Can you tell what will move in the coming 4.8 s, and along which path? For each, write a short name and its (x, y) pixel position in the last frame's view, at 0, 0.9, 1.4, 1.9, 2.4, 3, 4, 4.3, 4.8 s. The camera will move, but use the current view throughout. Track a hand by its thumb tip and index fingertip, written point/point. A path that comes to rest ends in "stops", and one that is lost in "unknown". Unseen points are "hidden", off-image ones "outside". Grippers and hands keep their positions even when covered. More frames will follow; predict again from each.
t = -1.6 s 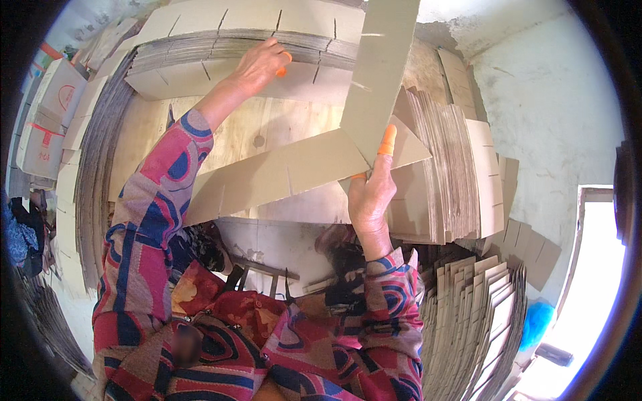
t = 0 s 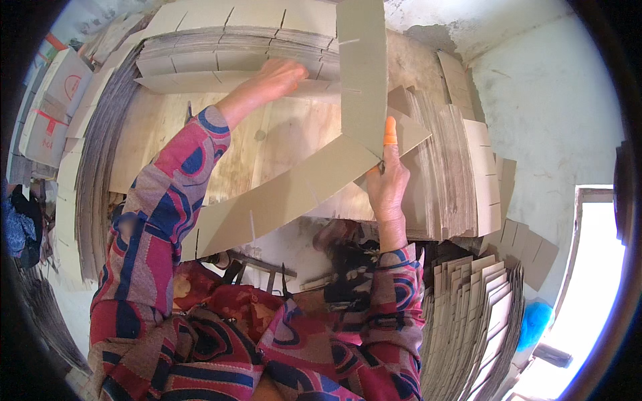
short slotted cardboard strip: (363, 85) (355, 108) (362, 117) (362, 116) (365, 115) (367, 116) (366, 146) (338, 143) (341, 150)
long slotted cardboard strip: (286, 195) (282, 208) (265, 215) (283, 217) (284, 221) (286, 217) (286, 219) (268, 207) (264, 186)
long slotted cardboard strip: (251, 83) (266, 108) (276, 148) (287, 158) (288, 159) (290, 163) (297, 176) (272, 176) (259, 148)
long slotted cardboard strip: hidden hidden (225, 70) (244, 70) (245, 75) (252, 85) (276, 108) (259, 127) (253, 122)
left hand: (289, 86)/(297, 79) (314, 114)/(320, 112) (305, 113)/(304, 97) (287, 76)/(293, 48) (291, 71)/(295, 66) (310, 76)/(314, 75) (317, 104)/(316, 97) (300, 130)/(298, 113) (214, 181)/(211, 174)
right hand: (371, 157)/(392, 120) (358, 174)/(382, 137) (377, 196)/(388, 158) (367, 192)/(384, 153) (365, 193)/(382, 152) (371, 205)/(387, 161) (375, 206)/(381, 166) (371, 198)/(371, 161) (365, 193)/(361, 157)

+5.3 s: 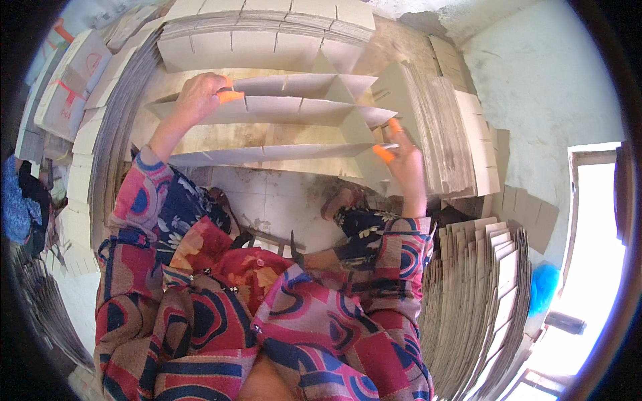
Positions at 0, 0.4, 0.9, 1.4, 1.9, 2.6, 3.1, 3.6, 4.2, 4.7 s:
long slotted cardboard strip: (269, 153) (269, 153) (269, 153) (257, 155) (256, 157) (266, 157) (266, 157) (266, 157) (266, 157) (258, 160)
long slotted cardboard strip: (273, 110) (273, 110) (273, 110) (273, 110) (273, 110) (258, 124) (259, 122) (243, 124) stops
long slotted cardboard strip: (271, 85) (277, 84) (239, 95) stops
short slotted cardboard strip: (401, 115) (404, 123) (407, 105) (340, 91) (324, 100) (304, 109) (298, 123) stops
short slotted cardboard strip: hidden hidden hidden hidden (392, 127) (392, 127) (392, 127) (400, 126) (408, 116) (331, 85)
left hand: (236, 99)/(225, 93) (216, 90)/(215, 83) (219, 92)/(214, 74) (269, 152)/(268, 144) (273, 147)/(268, 138) (250, 118)/(253, 112) (255, 117)/(254, 111) (221, 142)/(217, 120) (223, 156)/(217, 137) (236, 166)/(232, 152)
right hand: (385, 147)/(395, 120) (417, 159)/(430, 145) (438, 146)/(447, 143) (389, 145)/(405, 115) (363, 152)/(379, 121) (346, 157)/(354, 122) (328, 161)/(325, 130) (425, 157)/(432, 144) (437, 152)/(437, 142) (365, 138)/(383, 108)

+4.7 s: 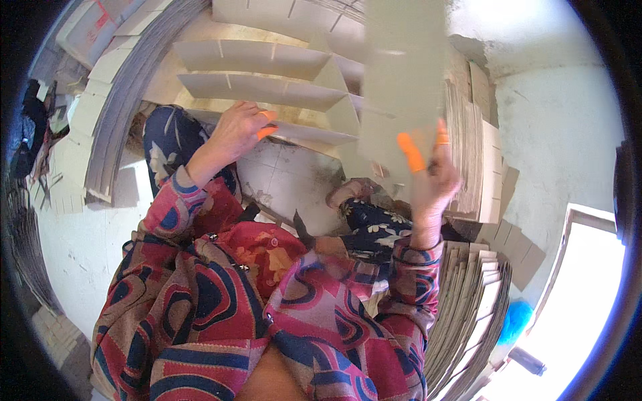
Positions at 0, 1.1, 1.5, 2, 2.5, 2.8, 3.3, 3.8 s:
long slotted cardboard strip: (296, 132) (292, 133) (294, 134) (309, 135) (307, 131) (309, 131) (290, 129) (294, 129)
short slotted cardboard strip: (403, 85) (314, 76) (305, 88) (292, 97) stops
short slotted cardboard strip: hidden (428, 135) (428, 135) (428, 135) (430, 140) (442, 135) (329, 58) (236, 59)
left hand: (272, 132)/(272, 116) (275, 126)/(279, 121) (276, 127)/(279, 122) (278, 127)/(282, 117) (262, 124)/(263, 106) (254, 124)/(255, 104) (235, 121)/(231, 100) (234, 118)/(232, 107)
right hand: (413, 143)/(438, 122) (338, 130)/(357, 88) (326, 130)/(332, 89) (304, 156)/(315, 114) (444, 176)/(454, 171) (454, 175)/(460, 174) (372, 118)/(397, 87) (283, 100)/(299, 65)

